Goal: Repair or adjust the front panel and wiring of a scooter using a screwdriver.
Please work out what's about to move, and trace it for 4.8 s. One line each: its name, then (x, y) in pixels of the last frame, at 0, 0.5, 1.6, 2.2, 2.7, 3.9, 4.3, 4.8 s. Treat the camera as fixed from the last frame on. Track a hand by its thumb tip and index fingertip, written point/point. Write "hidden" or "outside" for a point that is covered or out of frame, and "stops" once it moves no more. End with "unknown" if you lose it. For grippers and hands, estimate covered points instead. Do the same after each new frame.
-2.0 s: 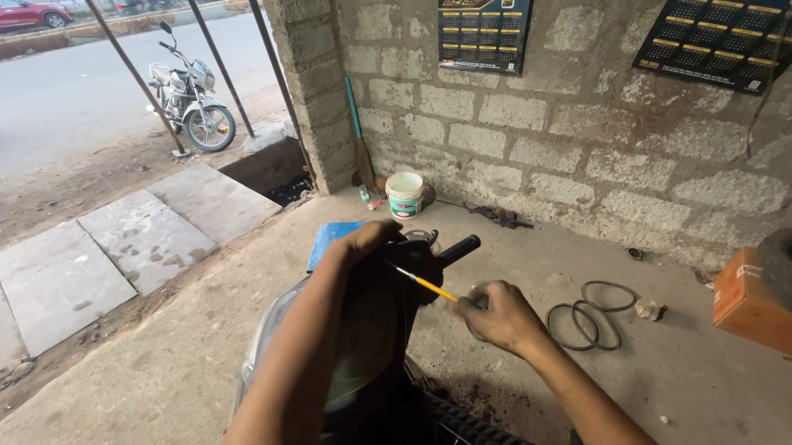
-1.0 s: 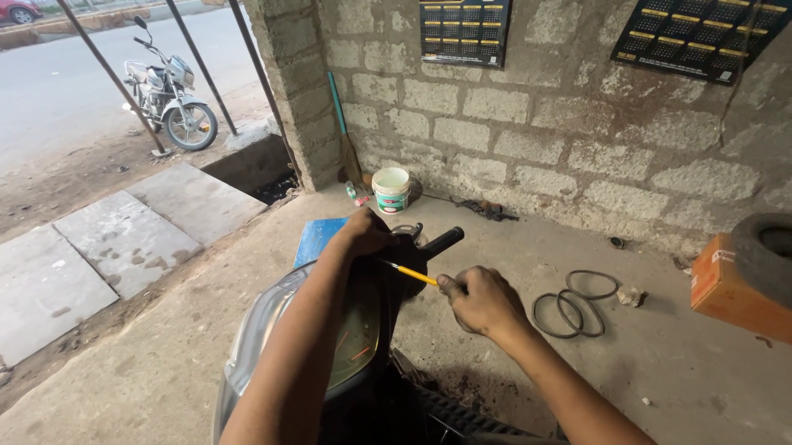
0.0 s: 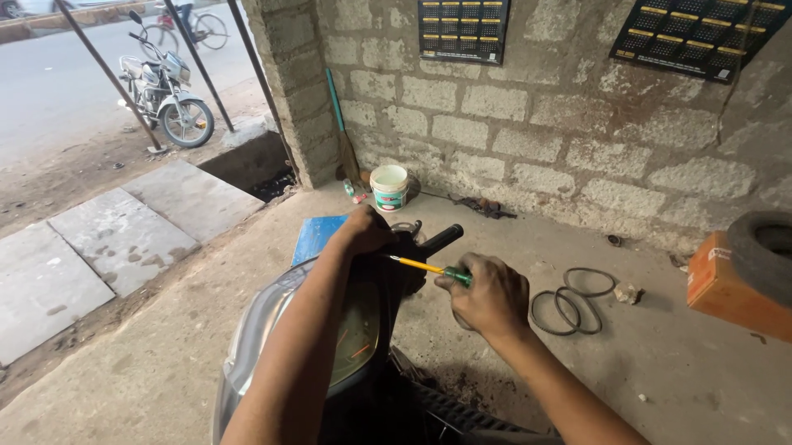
left hand: (394, 240)/(383, 232) (395, 239)/(386, 232) (379, 204)/(390, 208) (380, 203)/(391, 206) (380, 206)/(391, 206) (396, 204)/(397, 217) (394, 204)/(397, 209) (389, 204)/(395, 211)
right hand: (436, 282)/(461, 288) (439, 285)/(455, 296) (446, 296)/(450, 281) (449, 290)/(451, 289) (456, 290)/(445, 291) (454, 280)/(449, 296) (450, 287)/(449, 303) (444, 288)/(446, 293)

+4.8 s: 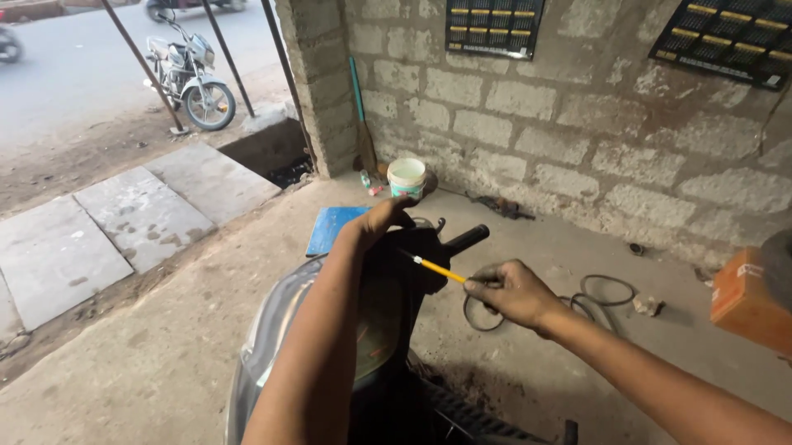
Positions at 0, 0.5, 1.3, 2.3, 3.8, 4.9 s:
yellow-shaft screwdriver with green handle: (454, 276) (462, 275) outside (511, 424) (483, 406) (482, 403)
left hand: (411, 198)/(415, 205) (420, 229)/(412, 226) (440, 351)/(427, 324) (315, 423)/(303, 409) (371, 400)/(302, 370) outside
right hand: (466, 288)/(467, 293) (478, 293)/(480, 285) outside/(522, 437) outside (498, 427)/(511, 397) (508, 428)/(515, 396)

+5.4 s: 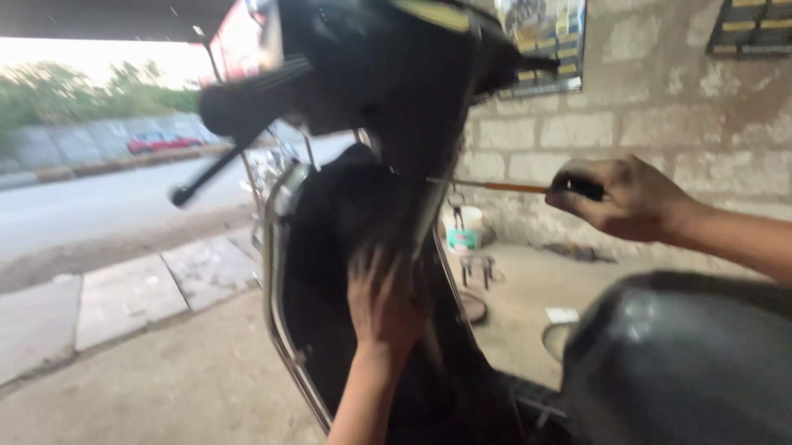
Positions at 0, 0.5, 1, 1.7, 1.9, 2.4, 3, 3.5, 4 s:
yellow-shaft screwdriver with green handle: (520, 188) (490, 141) (478, 123) (472, 125) (469, 129) (468, 127) (468, 114) (464, 109) (481, 105)
left hand: (418, 266)/(412, 251) (354, 157)/(339, 131) (358, 129)/(333, 136) (349, 135)/(336, 140) (353, 133)/(334, 139) (351, 138)/(321, 135) (363, 116)/(308, 85) (340, 107)/(304, 85) (354, 129)/(282, 80)
right hand: (552, 210)/(566, 200) (514, 152)/(523, 137) (504, 138)/(508, 122) (495, 144)/(498, 133) (493, 146)/(499, 136) (486, 135)/(505, 147) (496, 135)/(511, 108) (491, 130)/(511, 100) (542, 111)/(537, 89)

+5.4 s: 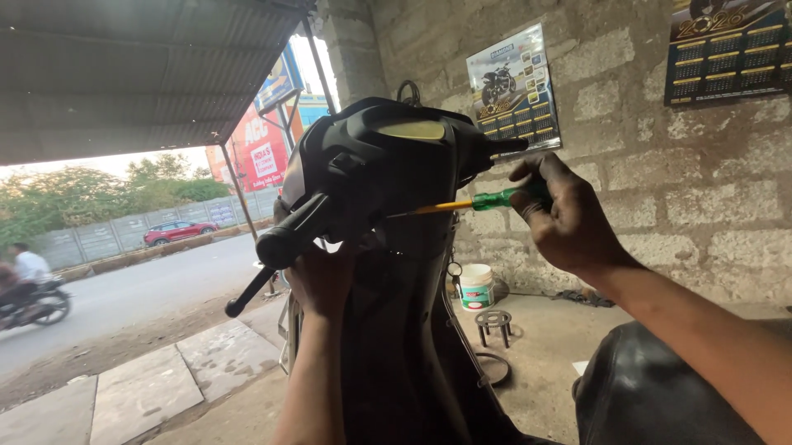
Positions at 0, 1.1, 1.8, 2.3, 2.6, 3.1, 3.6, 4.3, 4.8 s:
left hand: (361, 228)/(279, 202) (354, 228)/(292, 200) (354, 227)/(304, 198) (351, 225)/(287, 201) (361, 229)/(278, 204) (358, 227)/(280, 203) (358, 229)/(303, 199) (348, 228)/(309, 198) (362, 229)/(278, 201)
right hand: (520, 200)/(514, 182) (515, 198)/(514, 190) (494, 204)/(500, 208) (486, 217)/(497, 213) (486, 205)/(491, 200) (483, 211)/(499, 205) (479, 219)/(500, 220) (477, 209)/(481, 191) (482, 218)/(489, 200)

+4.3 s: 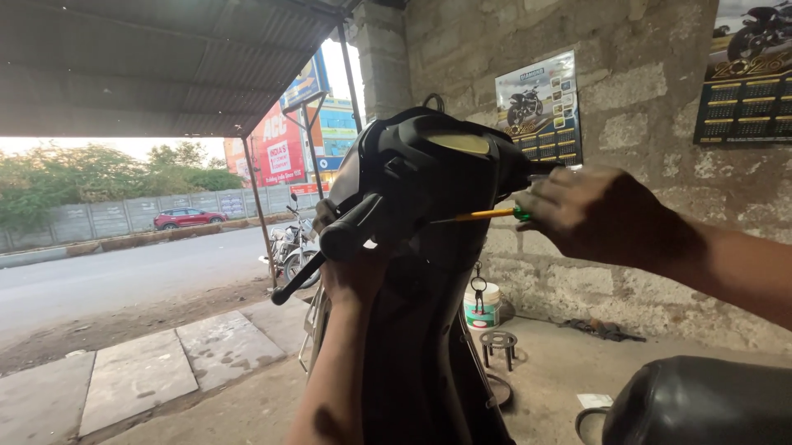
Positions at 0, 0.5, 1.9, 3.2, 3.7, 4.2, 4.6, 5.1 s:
yellow-shaft screwdriver with green handle: (499, 213) (502, 220) (509, 216) (557, 333) (572, 363) (587, 391) (577, 390) (581, 394)
left hand: (392, 229)/(356, 196) (405, 232)/(326, 196) (407, 234)/(321, 202) unknown
right hand: (527, 222)/(531, 205) (531, 232)/(538, 215) (545, 227)/(544, 206) (580, 330)/(583, 319) unknown

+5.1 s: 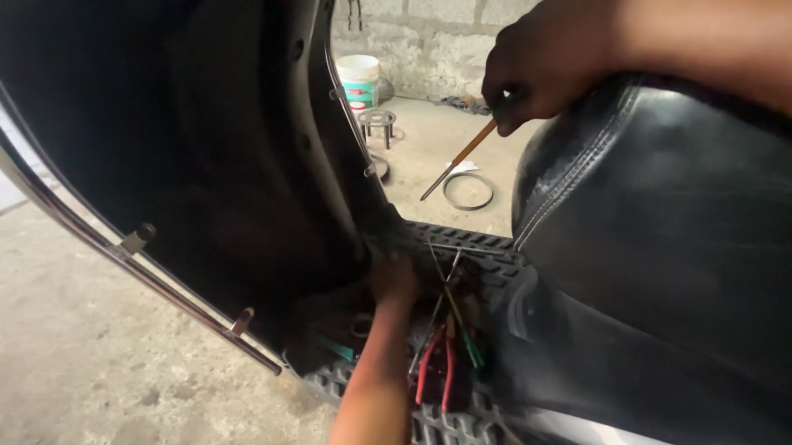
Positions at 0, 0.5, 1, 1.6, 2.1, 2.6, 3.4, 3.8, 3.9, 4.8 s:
yellow-shaft screwdriver with green handle: (476, 141) (486, 139) (474, 135) outside hidden hidden outside outside outside (158, 16)
left hand: (402, 267)/(399, 260) (388, 245)/(376, 253) (421, 232)/(422, 250) (403, 34)/(379, 46) unknown
right hand: (499, 137)/(504, 110) (512, 132)/(522, 106) (497, 145)/(510, 133) outside unknown

